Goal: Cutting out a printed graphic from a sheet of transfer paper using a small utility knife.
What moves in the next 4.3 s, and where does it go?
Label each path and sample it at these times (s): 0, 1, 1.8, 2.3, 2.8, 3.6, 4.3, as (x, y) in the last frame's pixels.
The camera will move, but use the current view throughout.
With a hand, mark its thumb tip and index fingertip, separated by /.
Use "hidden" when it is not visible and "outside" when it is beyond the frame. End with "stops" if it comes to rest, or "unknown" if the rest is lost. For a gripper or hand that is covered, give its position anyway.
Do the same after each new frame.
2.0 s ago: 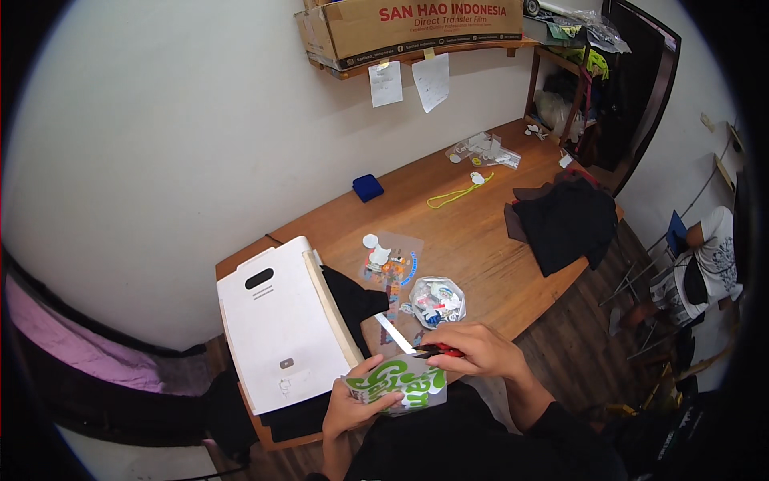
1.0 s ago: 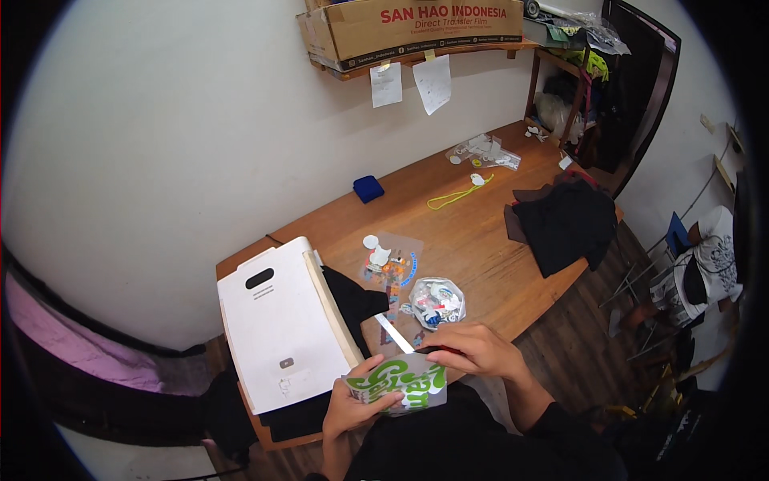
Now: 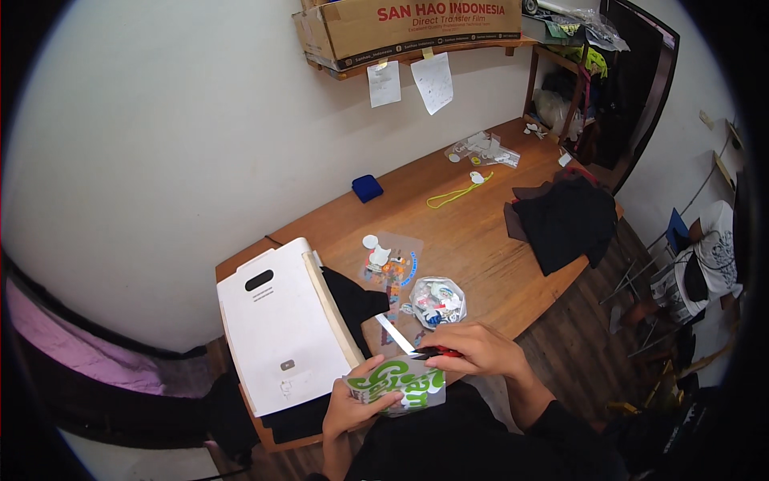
transfer sheet with green lettering: (398, 385) hidden (403, 389) (404, 389) (413, 383) (432, 373) (424, 377)
red and black utility knife: (437, 352) (440, 354) (443, 358) (443, 357) (451, 350) (470, 335) (458, 336)
right hand: (427, 363)/(422, 344) (429, 365)/(424, 347) (433, 369)/(424, 350) (432, 369)/(423, 349) (441, 362)/(431, 344) (462, 348)/(452, 331) (451, 350)/(440, 333)

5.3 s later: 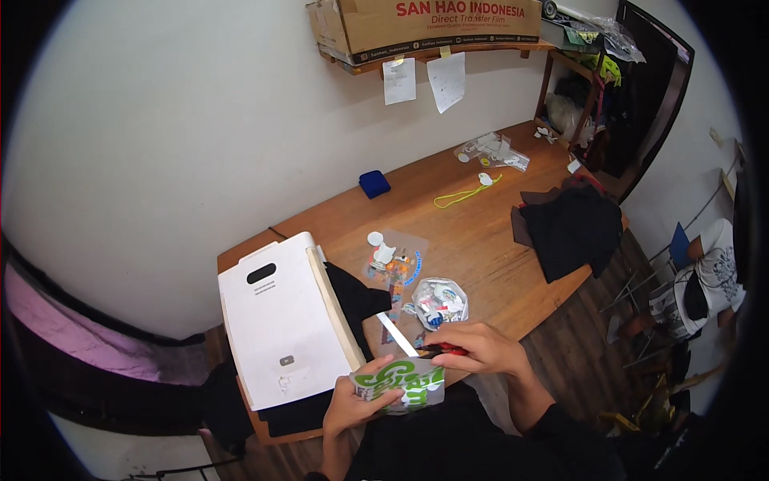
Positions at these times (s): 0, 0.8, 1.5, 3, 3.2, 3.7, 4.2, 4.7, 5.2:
transfer sheet with green lettering: (400, 384) (393, 387) (391, 383) (399, 377) (403, 374) (417, 368) (425, 368) (393, 350) (408, 360)
red and black utility knife: (443, 349) (406, 379) (397, 405) (422, 368) (437, 357) (487, 330) (519, 309) (476, 306) (449, 301)
left hand: (394, 391)/(385, 357) (387, 388)/(382, 354) (386, 386)/(381, 351) (393, 383)/(388, 354) (397, 380)/(391, 352) (409, 374)/(402, 350) (415, 377)/(404, 353) (386, 349)/(379, 342) (400, 354)/(386, 345)
right hand: (431, 360)/(425, 343) (424, 369)/(418, 349) (421, 365)/(416, 346) (427, 359)/(423, 340) (430, 354)/(426, 335) (443, 343)/(434, 326) (447, 341)/(436, 326) (454, 310)/(455, 303) (410, 338)/(410, 329)

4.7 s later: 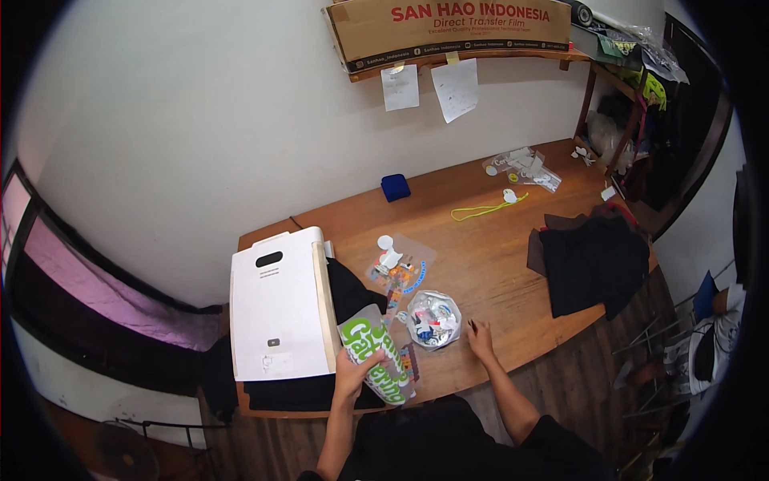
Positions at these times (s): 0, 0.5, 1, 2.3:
transfer sheet with green lettering: (377, 355) (402, 366) (405, 336) (437, 335)
red and black utility knife: (473, 327) (443, 318) stops
left hand: (377, 352)/(372, 343) (396, 359)/(386, 348) (374, 384)/(364, 372) (362, 373)/(364, 369)
right hand: (462, 325)/(465, 318) (412, 345)/(415, 336) (414, 329)/(422, 306) (345, 354)/(345, 337)

